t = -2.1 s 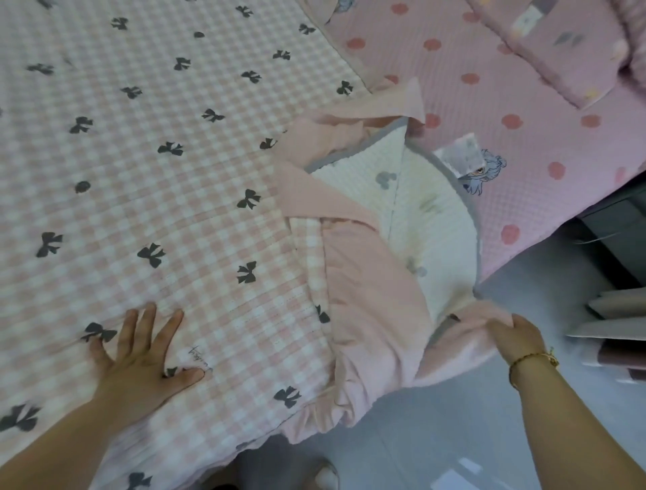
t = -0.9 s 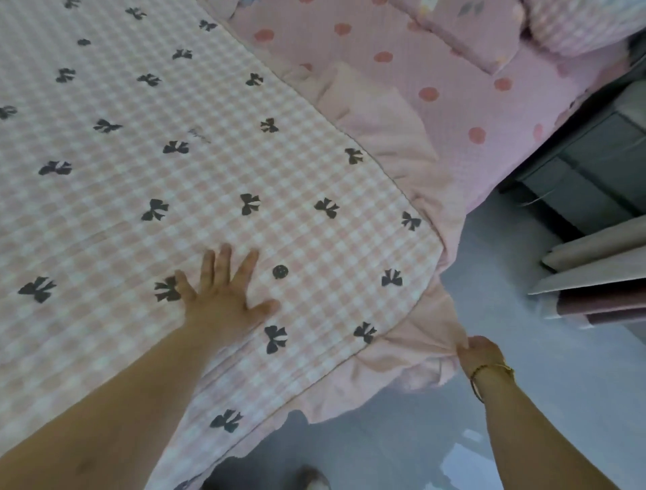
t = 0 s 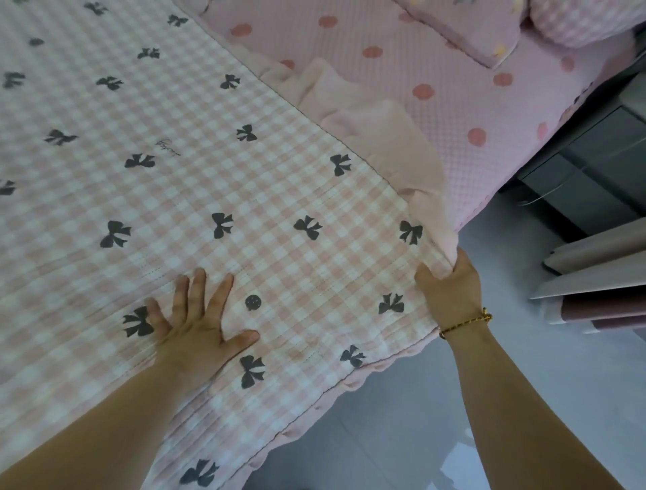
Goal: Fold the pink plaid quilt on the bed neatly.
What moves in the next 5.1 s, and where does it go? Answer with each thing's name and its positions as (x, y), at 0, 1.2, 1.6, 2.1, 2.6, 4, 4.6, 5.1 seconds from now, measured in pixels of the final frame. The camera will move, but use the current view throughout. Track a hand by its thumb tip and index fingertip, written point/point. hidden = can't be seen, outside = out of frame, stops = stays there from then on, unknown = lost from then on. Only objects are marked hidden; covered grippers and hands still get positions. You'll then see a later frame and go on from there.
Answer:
pink plaid quilt with bows: (192, 227) outside hidden outside hidden hidden outside outside
left hand: (269, 325)/(218, 267) outside unknown
right hand: (419, 259)/(429, 251) outside outside unknown

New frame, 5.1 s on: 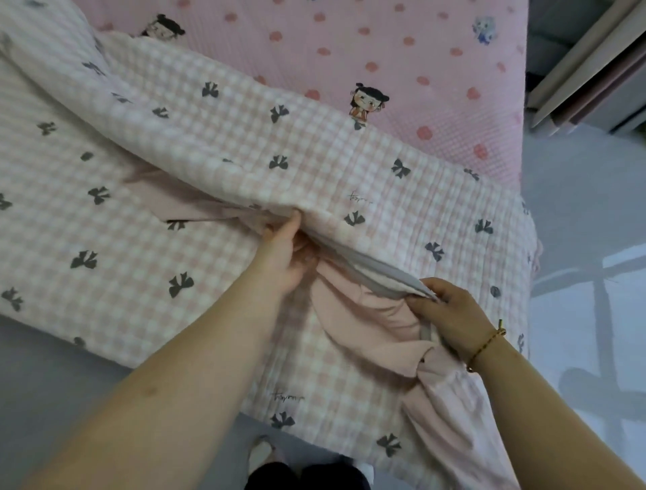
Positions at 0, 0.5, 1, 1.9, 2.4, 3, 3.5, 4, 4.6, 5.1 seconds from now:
pink plaid quilt with bows: (268, 222) (266, 228) (267, 236) (226, 257) (83, 182) (105, 160) (89, 155) (44, 134) outside (18, 142)
left hand: (301, 215)/(304, 218) (260, 275)/(265, 233) (241, 250)/(238, 251) (129, 347)/(129, 327) (23, 195)/(38, 193) (97, 144)/(121, 129) (88, 123)/(100, 135) (45, 159)/(62, 142) outside outside
right hand: (402, 297)/(399, 295) (378, 323)/(370, 299) (377, 319)/(371, 307) (302, 415)/(306, 416) (53, 228)/(59, 192) (135, 161)/(146, 161) (64, 159)/(97, 146) (42, 149)/(35, 156) (11, 130)/outside (38, 173)/(42, 158)

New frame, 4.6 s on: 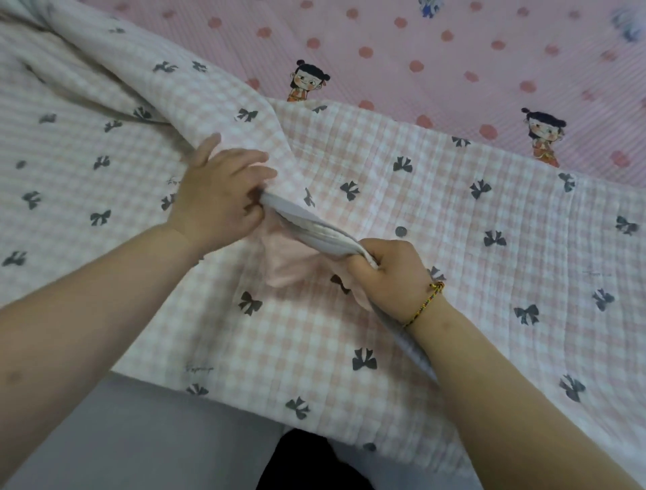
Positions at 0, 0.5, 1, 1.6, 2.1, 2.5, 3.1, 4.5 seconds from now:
pink plaid quilt with bows: (318, 248) (337, 259) (376, 273) (383, 287) (251, 258) (147, 209) (183, 186) (134, 185)
left hand: (262, 201)/(262, 184) (316, 267)/(308, 274) (279, 381)/(293, 368) (244, 388)/(277, 357) (209, 308)/(215, 279) (128, 217)/(125, 167) (221, 162)/(215, 137) (147, 149)/(156, 154)
right hand: (339, 249)/(368, 277) (356, 287)/(347, 268) (401, 418)/(383, 393) (480, 465)/(450, 444) (299, 432)/(325, 332) (163, 267)/(169, 223) (238, 156)/(244, 182) (172, 149)/(185, 171)

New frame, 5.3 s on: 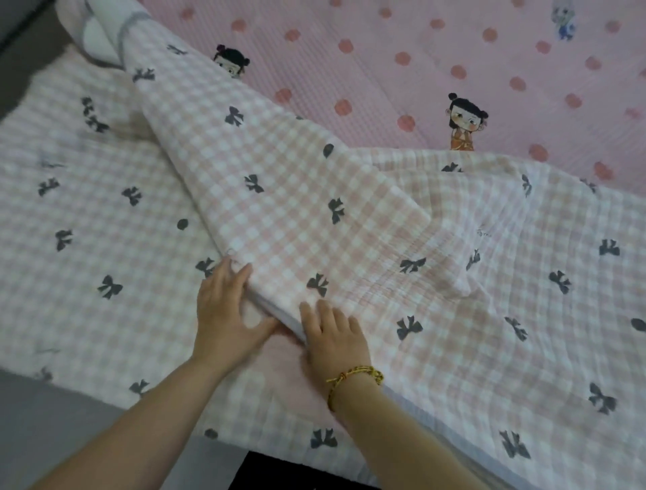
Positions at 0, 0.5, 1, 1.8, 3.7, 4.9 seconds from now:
pink plaid quilt with bows: (308, 283) (270, 271) (257, 275) (206, 254) (106, 161) (112, 149)
left hand: (282, 308)/(251, 265) (238, 196)/(275, 205) (175, 151)/(169, 150) (95, 291)/(122, 288) (97, 103)/(114, 99) (116, 107)/(134, 87)
right hand: (303, 337)/(302, 290) (343, 302)/(338, 307) (306, 326)/(298, 332) (167, 314)/(173, 263) (142, 82)/(130, 94) (107, 60)/(116, 60)

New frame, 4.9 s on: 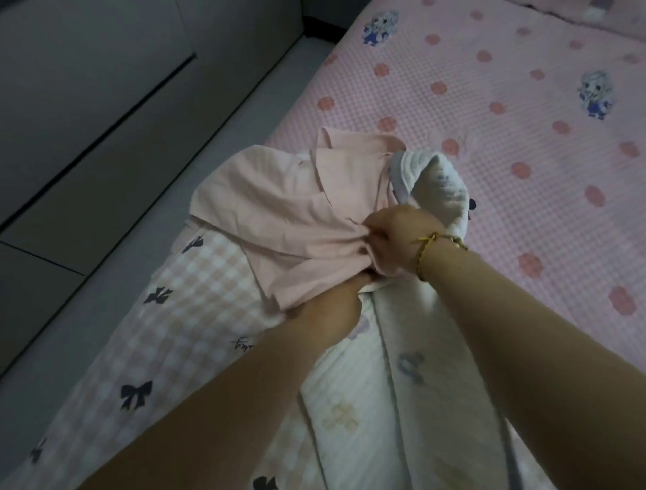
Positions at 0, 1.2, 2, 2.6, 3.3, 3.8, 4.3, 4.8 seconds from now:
pink plaid quilt with bows: (343, 343) (301, 364) (273, 435) (297, 416) (268, 465) (337, 455) (365, 449) (310, 389)
left hand: (353, 281)/(372, 251) (193, 296)/(204, 324) outside (146, 311)/(143, 311) outside (215, 437)/(192, 371) (233, 423)/(211, 364) (152, 398)/(95, 365)
right hand: (364, 226)/(359, 215) (273, 232)/(275, 224) (267, 353)/(272, 333) (296, 381)/(308, 369) outside outside/(308, 452) (406, 372)/(413, 387) (388, 258)/(367, 260)

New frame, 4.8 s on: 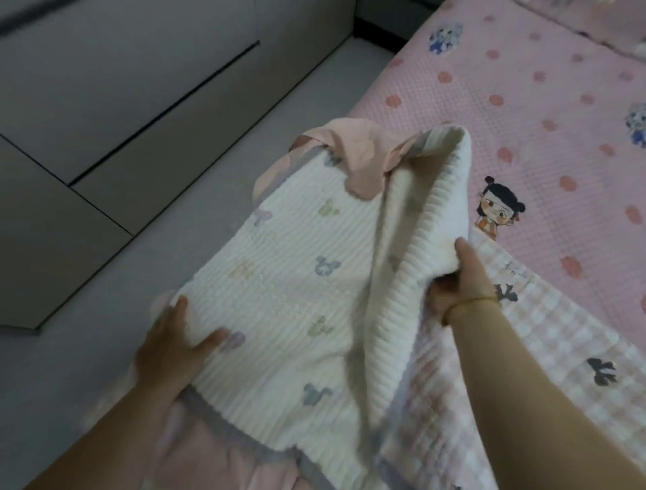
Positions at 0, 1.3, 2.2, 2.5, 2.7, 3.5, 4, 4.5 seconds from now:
pink plaid quilt with bows: (368, 333) (324, 317) (359, 394) (353, 414) (367, 421) (416, 469) outside (419, 476)
left hand: (238, 322)/(184, 293) (161, 257)/(161, 262) (125, 327)/(108, 326) (189, 456)/(205, 379) (181, 424)/(207, 407) (220, 486)/(236, 469) outside outside
right hand: (449, 234)/(425, 237) (238, 383)/(224, 387) outside outside outside outside outside outside

